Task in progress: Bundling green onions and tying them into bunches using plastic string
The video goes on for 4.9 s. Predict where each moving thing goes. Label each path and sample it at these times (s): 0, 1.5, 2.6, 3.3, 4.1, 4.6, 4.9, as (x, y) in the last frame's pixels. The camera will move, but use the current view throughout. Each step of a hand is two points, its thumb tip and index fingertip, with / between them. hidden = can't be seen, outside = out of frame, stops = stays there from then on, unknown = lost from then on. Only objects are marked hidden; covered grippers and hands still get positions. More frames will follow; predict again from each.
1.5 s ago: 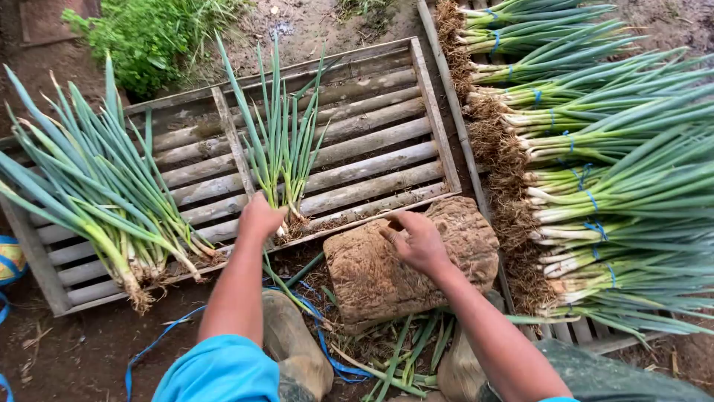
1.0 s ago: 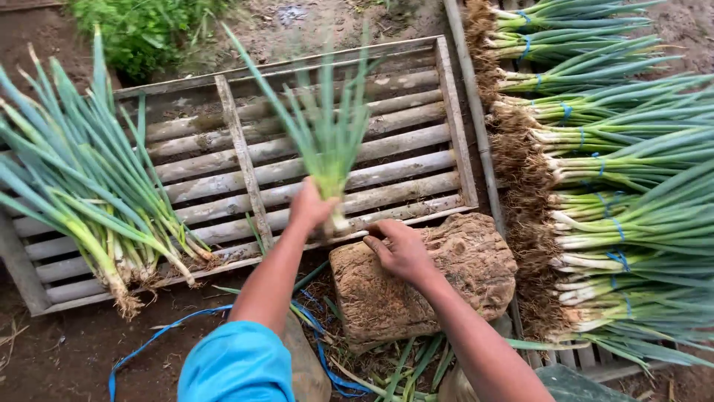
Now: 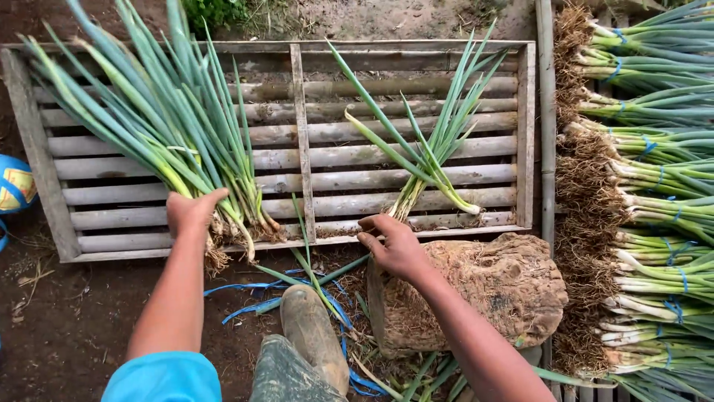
bunch of large green onions: (156, 151) (366, 159) (379, 154) (615, 291) (618, 295) (560, 245) (563, 274)
left hand: (231, 194)/(182, 196) (249, 185)/(234, 196) (382, 207)/(366, 181) (582, 330)/(590, 298) (600, 349)/(621, 312) (565, 293)/(561, 262) (609, 320)/(566, 280)
right hand: (360, 236)/(361, 225) (374, 238)/(380, 209) (419, 255)/(438, 218) outside/(604, 393) outside outside/(620, 375) outside/(578, 375)

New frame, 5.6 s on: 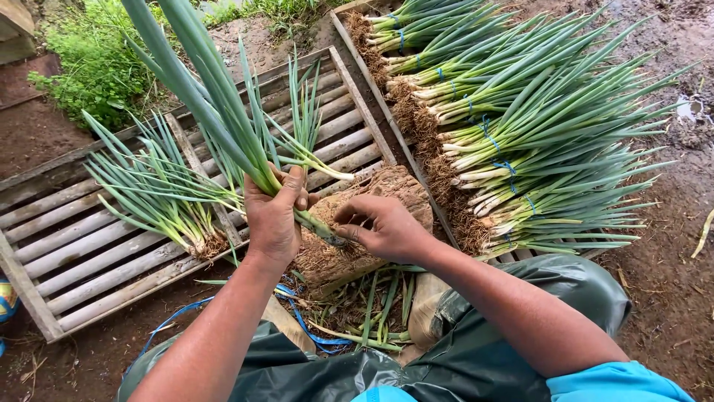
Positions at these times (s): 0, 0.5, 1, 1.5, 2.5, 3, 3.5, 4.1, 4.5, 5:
bunch of large green onions: (243, 151) (215, 148) (199, 148) (207, 150) (186, 152) (180, 152) (187, 146) (228, 152) (249, 155) (241, 155)
left hand: (301, 165)/(281, 172) (261, 146)/(244, 160) (239, 144)/(226, 154) (242, 142)/(235, 157) (225, 142)/(221, 155) (222, 145)/(219, 156) (214, 139)/(227, 151) (253, 142)/(269, 146) (293, 154)/(293, 165) (278, 150)/(283, 162)
right hand: (336, 228)/(335, 222) (336, 237)/(337, 200) (348, 223)/(345, 199) (348, 235)/(344, 221) (356, 257)/(360, 253) (361, 257)/(358, 237) (360, 239)/(367, 235) (333, 253)/(334, 242) (329, 245)/(336, 234) (358, 200)/(353, 198)

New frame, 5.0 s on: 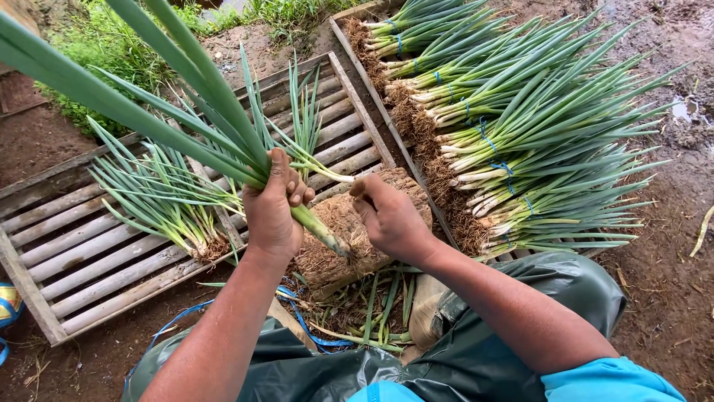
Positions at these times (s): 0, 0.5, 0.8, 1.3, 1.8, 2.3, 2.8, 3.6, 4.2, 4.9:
bunch of large green onions: (243, 156) (242, 159) (220, 159) (132, 151) (124, 155) (135, 152) (214, 162) (209, 165) (181, 171) (169, 181)
single green onion with curved white bulb: (308, 160) (308, 160) (308, 160) (308, 160) (304, 161) (303, 162) (342, 96) hidden hidden hidden
left hand: (279, 152)/(284, 164) (284, 151)/(293, 160) (263, 146)/(270, 156) (178, 130)/(182, 147) (172, 139)/(181, 152) (179, 137)/(193, 149) (252, 156)/(272, 166) (258, 150)/(255, 153) (214, 140)/(214, 151) (202, 146)/(207, 155)
right hand: (358, 200)/(352, 198) (331, 232)/(339, 232) (357, 222)/(360, 219) (377, 228)/(356, 207) (362, 187)/(371, 189) (341, 193)/(340, 189) (402, 155)/(386, 140) (332, 221)/(311, 208) (346, 223)/(343, 224) (359, 202)/(345, 212)

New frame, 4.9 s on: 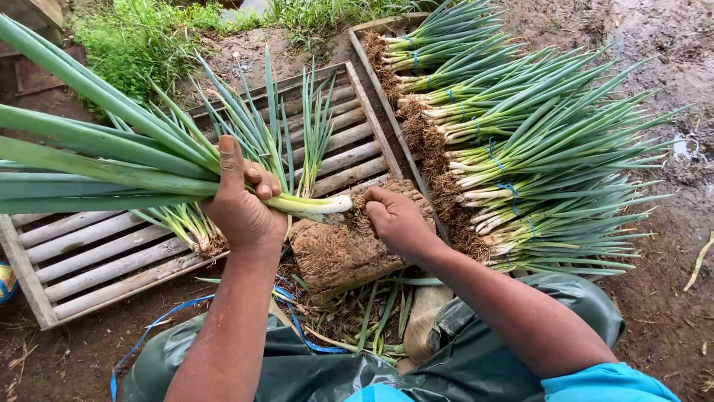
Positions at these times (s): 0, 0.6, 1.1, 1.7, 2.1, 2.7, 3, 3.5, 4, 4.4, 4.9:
bunch of large green onions: (195, 173) (183, 167) (177, 173) (187, 174) (185, 176) (192, 172) (187, 174) (188, 177) (183, 178) (99, 195) (167, 189)
left hand: (230, 142)/(233, 151) (216, 134)/(237, 167) (205, 137)/(230, 161) (223, 146)/(225, 147) (214, 139)/(215, 144) (218, 137)/(223, 149) (216, 135)/(225, 154) (206, 139)/(227, 177) (203, 139)/(224, 177) (83, 161)/(127, 185) (186, 148)/(190, 170)
right hand: (373, 209)/(359, 218) (365, 210)/(358, 220) (359, 216)/(345, 224) (360, 224)/(357, 227) (360, 209)/(353, 219) (348, 215)/(355, 216) (347, 222)/(356, 219) (352, 214)/(359, 217) (355, 212)/(365, 217) (364, 249)/(374, 250) (335, 240)/(343, 214)

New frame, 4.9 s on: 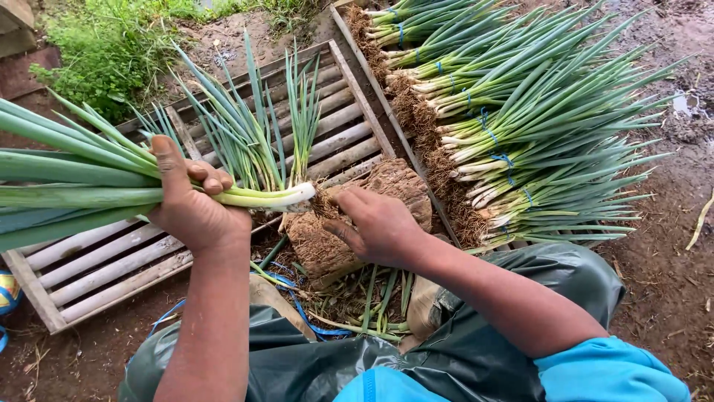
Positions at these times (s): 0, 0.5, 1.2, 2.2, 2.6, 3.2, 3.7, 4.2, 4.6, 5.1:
bunch of large green onions: (145, 184) (159, 180) (108, 188) (129, 181) (161, 173) (160, 168) (215, 149) (247, 141) stops
left hand: (160, 140)/(168, 163) (184, 142)/(187, 151) (111, 149)/(151, 176) (153, 139)/(160, 149) (188, 134)/(189, 146) (197, 135)/(189, 136) (260, 137)/(250, 128) (306, 156)/(287, 152) (302, 149)/(289, 150) (307, 147)/(293, 145)
right hand: (325, 224)/(332, 197) (344, 210)/(347, 213) (331, 236)/(330, 214) (345, 211)/(346, 201) (341, 215)/(345, 212) (327, 230)/(327, 168) (321, 234)/(305, 192) (322, 243)/(312, 206) (324, 233)/(309, 207) (318, 242)/(306, 216)

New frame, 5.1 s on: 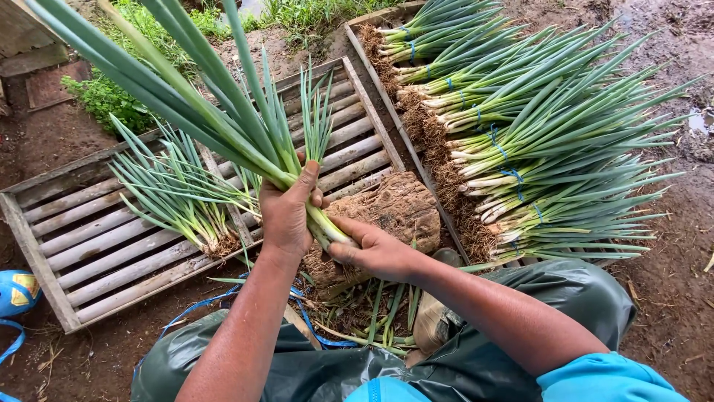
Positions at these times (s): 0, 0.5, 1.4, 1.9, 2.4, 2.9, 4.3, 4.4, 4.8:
bunch of large green onions: (266, 151) (267, 150) (130, 150) (104, 157) (104, 149) (120, 155) (123, 163) (127, 164) (135, 163)
thin green onion stalks: (316, 132) (316, 132) (316, 132) (307, 145) (305, 133) (333, 144) (383, 229) (375, 227) (381, 237)
left hand: (319, 159)/(305, 157) (303, 163)/(307, 154) (161, 142)/(160, 142) (138, 149)/(135, 144) (138, 144)/(135, 139) (156, 147)/(155, 143) (160, 153)/(157, 149) (163, 156)/(161, 150) (166, 156)/(165, 151)
right hand: (327, 251)/(315, 225) (330, 248)/(325, 235) (337, 198)/(337, 180) (308, 199)/(324, 202) (312, 170)/(310, 174) (343, 213)/(348, 211) (345, 230)/(322, 228) (320, 220)/(307, 209) (339, 241)/(318, 231)

